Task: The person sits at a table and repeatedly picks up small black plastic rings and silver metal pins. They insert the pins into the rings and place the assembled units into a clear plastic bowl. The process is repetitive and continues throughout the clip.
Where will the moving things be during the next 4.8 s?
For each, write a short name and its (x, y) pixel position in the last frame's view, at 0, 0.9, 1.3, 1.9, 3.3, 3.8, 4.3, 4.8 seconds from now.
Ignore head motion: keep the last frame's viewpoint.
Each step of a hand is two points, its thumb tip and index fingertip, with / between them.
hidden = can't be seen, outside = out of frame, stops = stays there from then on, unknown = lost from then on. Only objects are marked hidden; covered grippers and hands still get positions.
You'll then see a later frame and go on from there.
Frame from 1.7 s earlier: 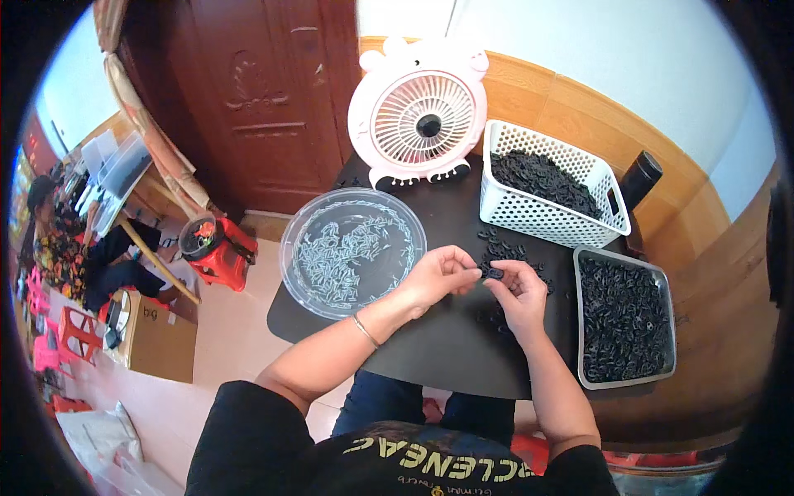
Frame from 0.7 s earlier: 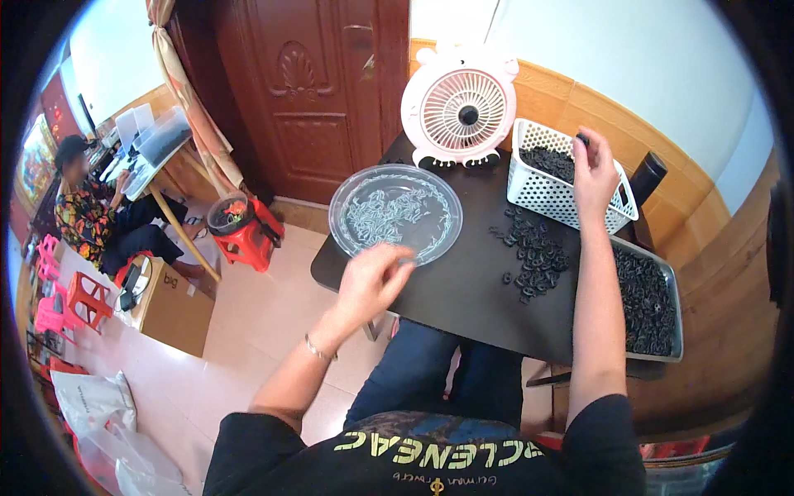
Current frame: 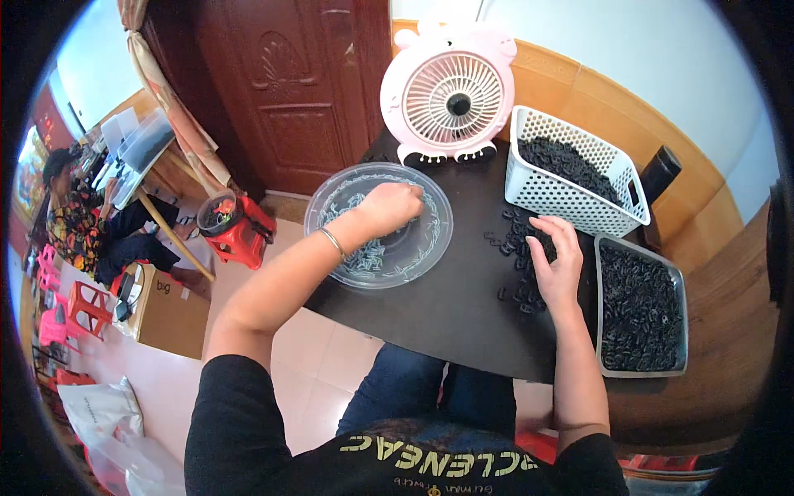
left hand: (409, 213)/(408, 210) (482, 211)/(486, 227) (478, 211)/(490, 230) (489, 231)/(494, 234) (492, 254)/(493, 253) (494, 245)/(497, 246) (495, 246)/(495, 249) (493, 240)/(493, 247)
right hand: (534, 240)/(538, 223) (497, 245)/(498, 246) (489, 252)/(491, 250) (518, 248)/(516, 238) (507, 257)/(506, 247) (510, 253)/(508, 242) stops

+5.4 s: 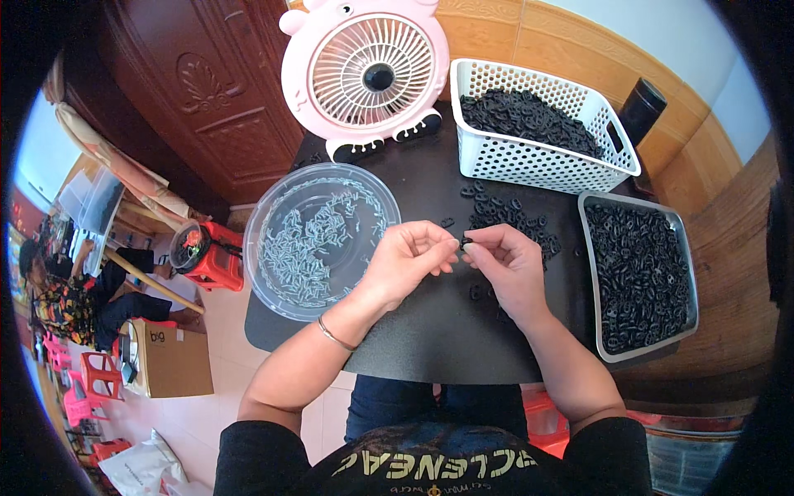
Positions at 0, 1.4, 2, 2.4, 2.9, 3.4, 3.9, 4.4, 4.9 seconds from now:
left hand: (454, 244)/(455, 248) (454, 239)/(456, 244) (459, 248)/(457, 239) (462, 253)/(457, 231) (456, 247)/(456, 239) stops

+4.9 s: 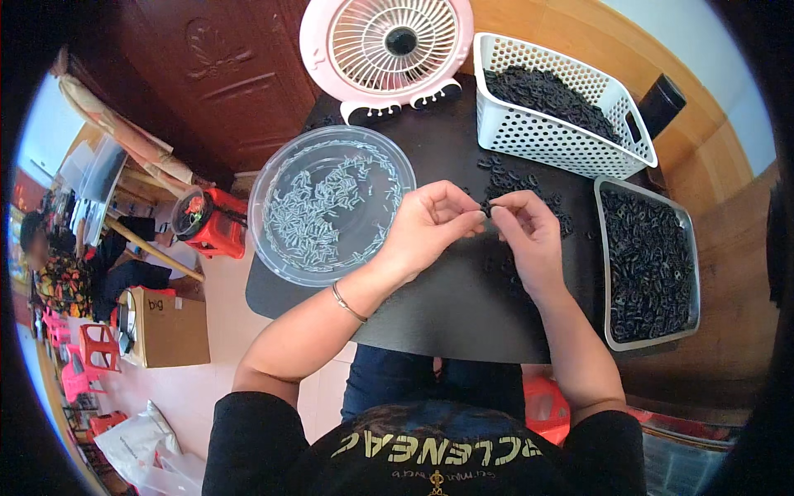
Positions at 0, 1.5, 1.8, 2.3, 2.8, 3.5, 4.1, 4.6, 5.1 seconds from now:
black plastic ring: (488, 208) (510, 188) (506, 199) (504, 205) (500, 204) (495, 202) (493, 204) stops
black plastic ring: hidden (482, 231) (491, 217) (478, 204) (484, 203) (483, 201) (486, 202) (487, 204) (488, 209)
left hand: (479, 218)/(476, 211) (479, 232)/(481, 221) (485, 216)/(490, 213) (475, 203)/(481, 193) (475, 206)/(479, 192) (476, 208)/(478, 190) (480, 211)/(482, 191) (480, 213)/(484, 198) (482, 218)/(486, 204)
right hand: (496, 213)/(494, 205) (516, 193)/(513, 180) (509, 206)/(507, 190) (508, 213)/(506, 196) (502, 212)/(502, 198) (501, 211)/(499, 197) (499, 213)/(498, 199) (500, 213)/(497, 203) (498, 214)/(497, 206)

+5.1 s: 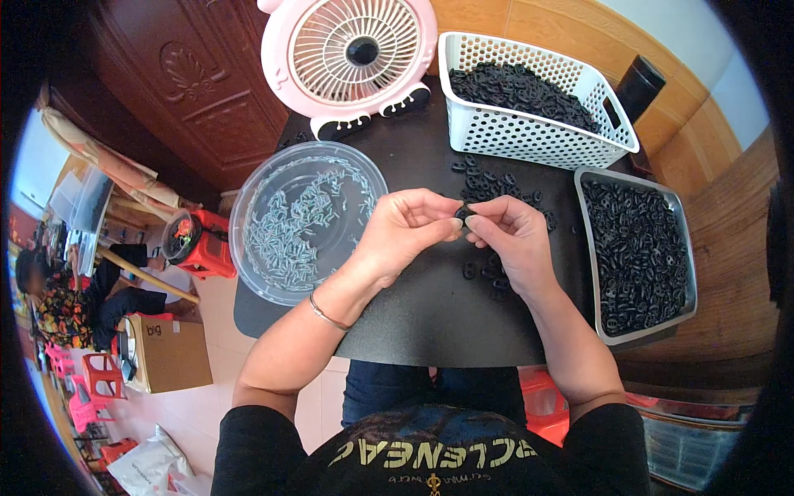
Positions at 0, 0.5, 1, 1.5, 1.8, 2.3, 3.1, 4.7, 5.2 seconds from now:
left hand: (457, 225)/(460, 210) (448, 211)/(454, 203) (453, 223)/(456, 205) (450, 218)/(449, 194) (366, 195)/(366, 186) (359, 205)/(365, 199) (351, 201)/(349, 197) (453, 211)/(455, 194) (450, 209)/(450, 189)
right hand: (474, 219)/(472, 211) (459, 237)/(460, 201) (458, 242)/(463, 215) (467, 220)/(472, 199) (512, 90)/(526, 63) (518, 175)/(519, 150) (499, 214)/(497, 201) (487, 208)/(482, 201) (483, 214)/(476, 201)

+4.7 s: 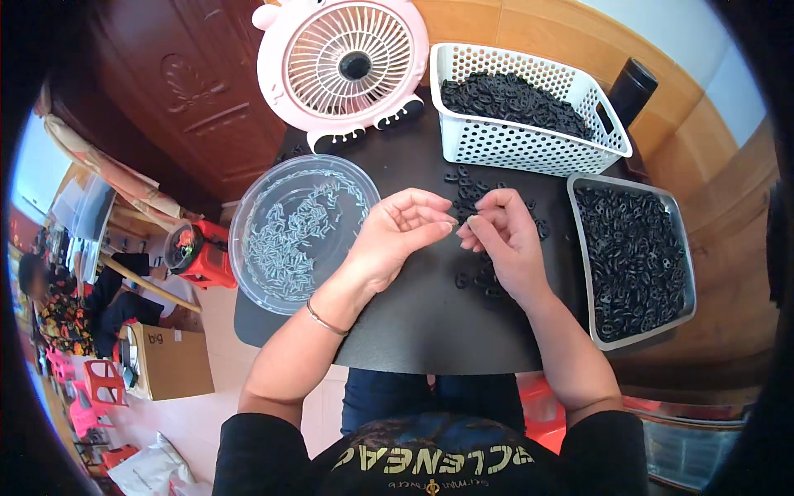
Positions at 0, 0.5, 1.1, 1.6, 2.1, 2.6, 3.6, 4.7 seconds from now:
black plastic ring: (470, 215) (465, 220) (462, 219) (461, 222) (463, 218) (461, 220) (462, 221) (496, 190)
left hand: (444, 222)/(446, 205) (441, 220)/(440, 201) (448, 228)/(445, 206) (448, 230)/(446, 205) (450, 218)/(450, 224) (452, 225)/(451, 224) (449, 226)/(448, 224) (436, 251)/(445, 238)
right hand: (477, 219)/(472, 211) (474, 225)/(466, 212) (470, 228)/(467, 213) (467, 227)/(464, 218) (470, 224)/(467, 215) (468, 225)/(465, 219) (467, 227)/(465, 221) (496, 193)/(496, 188)

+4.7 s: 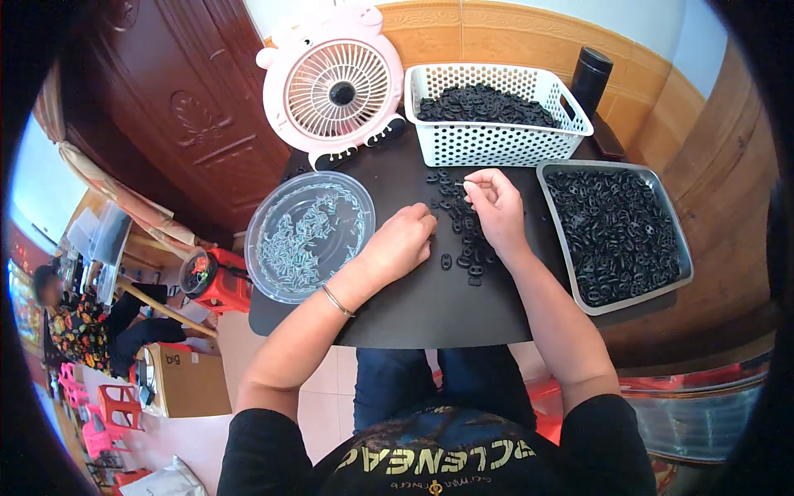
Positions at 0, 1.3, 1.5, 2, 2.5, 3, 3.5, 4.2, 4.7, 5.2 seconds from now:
black plastic ring: (468, 182) (439, 205) (439, 206) (438, 206) (436, 205) (437, 208) (436, 217) (436, 222) hidden hidden
black plastic ring: (432, 237) (426, 209) (431, 209) (434, 207) (433, 206) (435, 208) (433, 217) (435, 223) hidden hidden
left hand: (422, 242)/(429, 230) (419, 211)/(425, 197) (425, 215)/(429, 198) (427, 214)/(431, 197) (427, 211)/(431, 196) (427, 214)/(434, 201) (422, 213)/(426, 194) (423, 219)/(428, 201) (406, 232)/(402, 219) (362, 439)/(351, 446)
right hand: (467, 185)/(468, 182) (445, 210)/(442, 202) (444, 210)/(443, 201) (445, 211)/(444, 202) (445, 209)/(445, 204) (442, 214)/(443, 206) (434, 230)/(429, 208) (433, 234)/(429, 218) (440, 182)/(440, 163) (445, 149)/(447, 121)

